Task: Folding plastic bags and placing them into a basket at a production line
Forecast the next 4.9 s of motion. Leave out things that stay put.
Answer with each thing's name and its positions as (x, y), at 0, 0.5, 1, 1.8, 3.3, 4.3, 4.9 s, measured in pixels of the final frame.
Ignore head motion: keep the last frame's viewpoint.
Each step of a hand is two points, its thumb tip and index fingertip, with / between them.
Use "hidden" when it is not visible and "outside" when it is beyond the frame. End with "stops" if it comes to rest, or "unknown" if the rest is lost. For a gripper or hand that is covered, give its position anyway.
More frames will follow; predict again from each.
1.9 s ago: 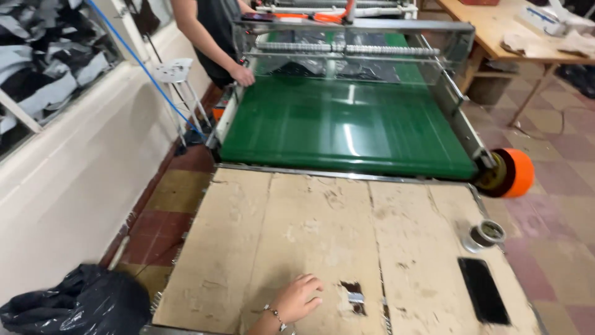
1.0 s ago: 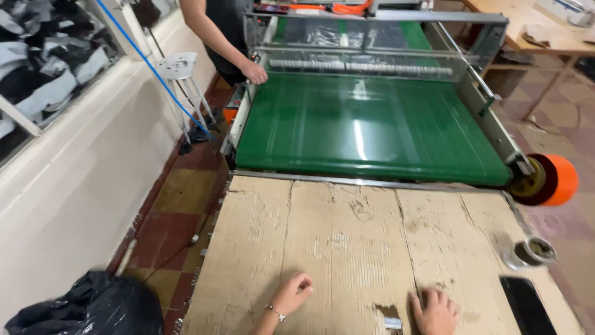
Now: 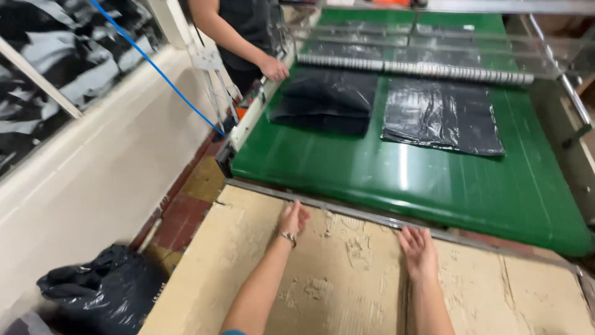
stack of black plastic bags: (330, 84) (310, 145) (257, 251) (234, 280) (271, 258) (249, 304) (245, 313)
stack of black plastic bags: (442, 98) (439, 170) (447, 268) stops
left hand: (297, 199)/(302, 210) (283, 203)/(283, 212) outside outside (213, 262)/(207, 258) (204, 245)/(204, 237) (268, 307)/(268, 278)
right hand: (428, 230)/(418, 230) (423, 246)/(423, 251) outside outside/(305, 318) (335, 215)/(346, 211) outside (246, 309)/(262, 282)

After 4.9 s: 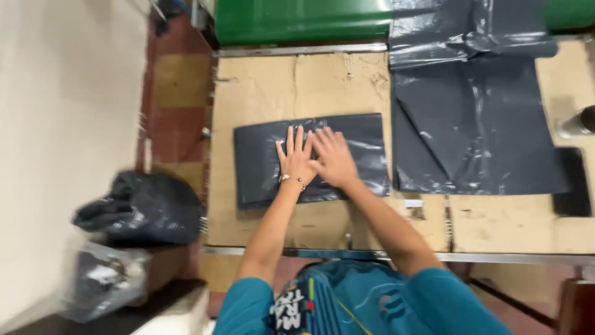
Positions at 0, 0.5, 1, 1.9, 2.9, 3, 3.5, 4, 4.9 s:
stack of black plastic bags: (311, 160) (317, 161) (321, 176) (300, 182) stops
stack of black plastic bags: (472, 74) (472, 74) (472, 74) (449, 95) (461, 80) (469, 86) (490, 237) (409, 155) (412, 152)
left hand: (320, 157)/(311, 133) (272, 205)/(267, 207) (275, 172)/(274, 170) (426, 143)/(432, 134) (412, 142)/(428, 133) (427, 147)/(443, 145) outside (353, 82)/(350, 90) (437, 171)/(439, 154)
right hand: (305, 162)/(311, 136) (298, 221)/(291, 188) (343, 202)/(340, 195) (485, 194)/(503, 178) (450, 183)/(449, 180) (468, 175)/(467, 173) outside (505, 107)/(514, 106) (490, 82)/(507, 76)

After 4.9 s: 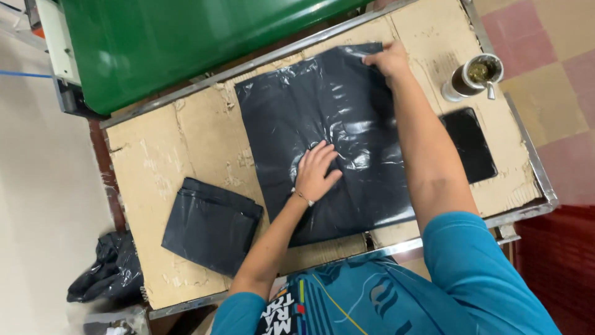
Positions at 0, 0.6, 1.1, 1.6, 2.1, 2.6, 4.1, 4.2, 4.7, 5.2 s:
stack of black plastic bags: (330, 144) (334, 190) (337, 194) (343, 188) (391, 188) (395, 193) (224, 245) (216, 227) (207, 223) (206, 221)
left hand: (336, 171)/(335, 152) (243, 158)/(252, 157) (330, 185)/(320, 160) (319, 248)/(315, 241) (347, 162)/(346, 169) (373, 166)/(365, 157) (163, 237)/(194, 223) (171, 230)/(182, 216) (166, 219)/(163, 216) (191, 219)/(167, 207)
right hand: (361, 63)/(377, 50) (404, 204)/(405, 205) (322, 176)/(322, 156) (334, 249)/(326, 216) (415, 220)/(412, 220) (417, 216)/(418, 214) (244, 256)/(251, 244) (232, 240)/(237, 229) (233, 225)/(237, 220) (219, 268)/(201, 255)

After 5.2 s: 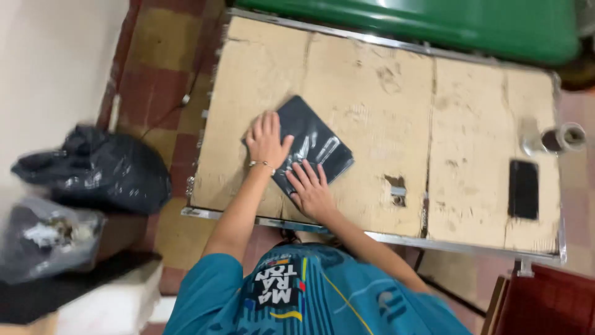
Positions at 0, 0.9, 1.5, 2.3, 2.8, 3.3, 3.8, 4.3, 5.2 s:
stack of black plastic bags: (307, 151) (532, 289) outside hidden hidden hidden hidden hidden hidden
stack of black plastic bags: (311, 146) (556, 297) outside hidden hidden hidden hidden hidden hidden
stack of black plastic bags: hidden hidden hidden outside outside outside outside (477, 166) (319, 101)
stack of black plastic bags: hidden hidden outside outside outside outside (457, 33) (458, 78) (458, 78)
left hand: (290, 140)/(273, 117) (525, 265)/(541, 250) (509, 264)/(511, 252) unknown
right hand: (289, 197)/(284, 176) (576, 330)/outside outside (505, 169)/(513, 169) (435, 106)/(434, 105) (434, 51)/(420, 56) (418, 138)/(415, 139) (371, 191)/(369, 188) (373, 156)/(377, 153)

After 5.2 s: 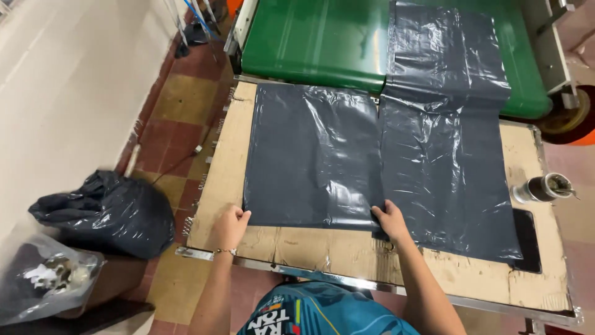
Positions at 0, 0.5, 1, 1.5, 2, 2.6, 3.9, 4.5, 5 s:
stack of black plastic bags: (314, 156) (315, 148) (319, 143) (317, 155) (311, 183) (313, 185) (291, 185) stops
stack of black plastic bags: (446, 135) (446, 135) (446, 135) (446, 135) (446, 135) (446, 135) (449, 172) (449, 159) (471, 252)
left hand: (252, 212)/(243, 216) (298, 191)/(289, 175) (331, 186)/(326, 167) (256, 134)/(284, 141) (252, 165)/(244, 150) (262, 222)/(261, 219) (356, 205)/(368, 180) (425, 208)/(431, 214) (457, 318)/(458, 318)
right hand: (371, 206)/(375, 202) (370, 179)/(384, 173) (349, 118)/(372, 105) (366, 152)/(371, 146) (365, 208)/(364, 204) (347, 240)/(352, 206) (402, 226)/(408, 218) (391, 242)/(397, 248) (508, 273)/(517, 274)

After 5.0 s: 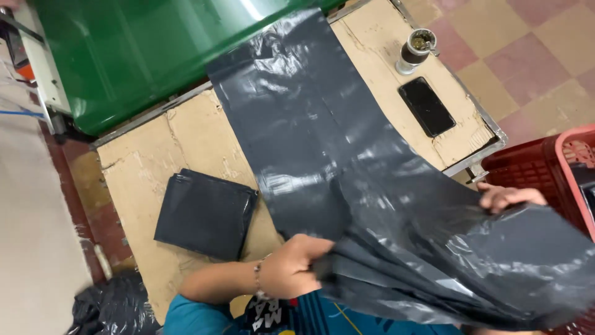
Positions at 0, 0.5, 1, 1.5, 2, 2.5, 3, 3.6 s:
stack of black plastic bags: (358, 177) (305, 127) (302, 135) (300, 123) (314, 145) (308, 140) (314, 142) (318, 160)
left hand: (339, 274)/(348, 266) (234, 103)/(229, 115) (242, 118)/(222, 107) (305, 127)/(303, 117) (248, 155)/(245, 158) (246, 123)/(230, 130) (241, 144)/(234, 128) (293, 229)/(290, 218)
right hand: (403, 168)/(410, 164) (348, 53)/(352, 44) (323, 60)/(342, 48) (317, 47)/(318, 41) (380, 142)/(380, 139) (341, 73)/(353, 63) (342, 70)/(347, 64) (371, 157)/(366, 151)

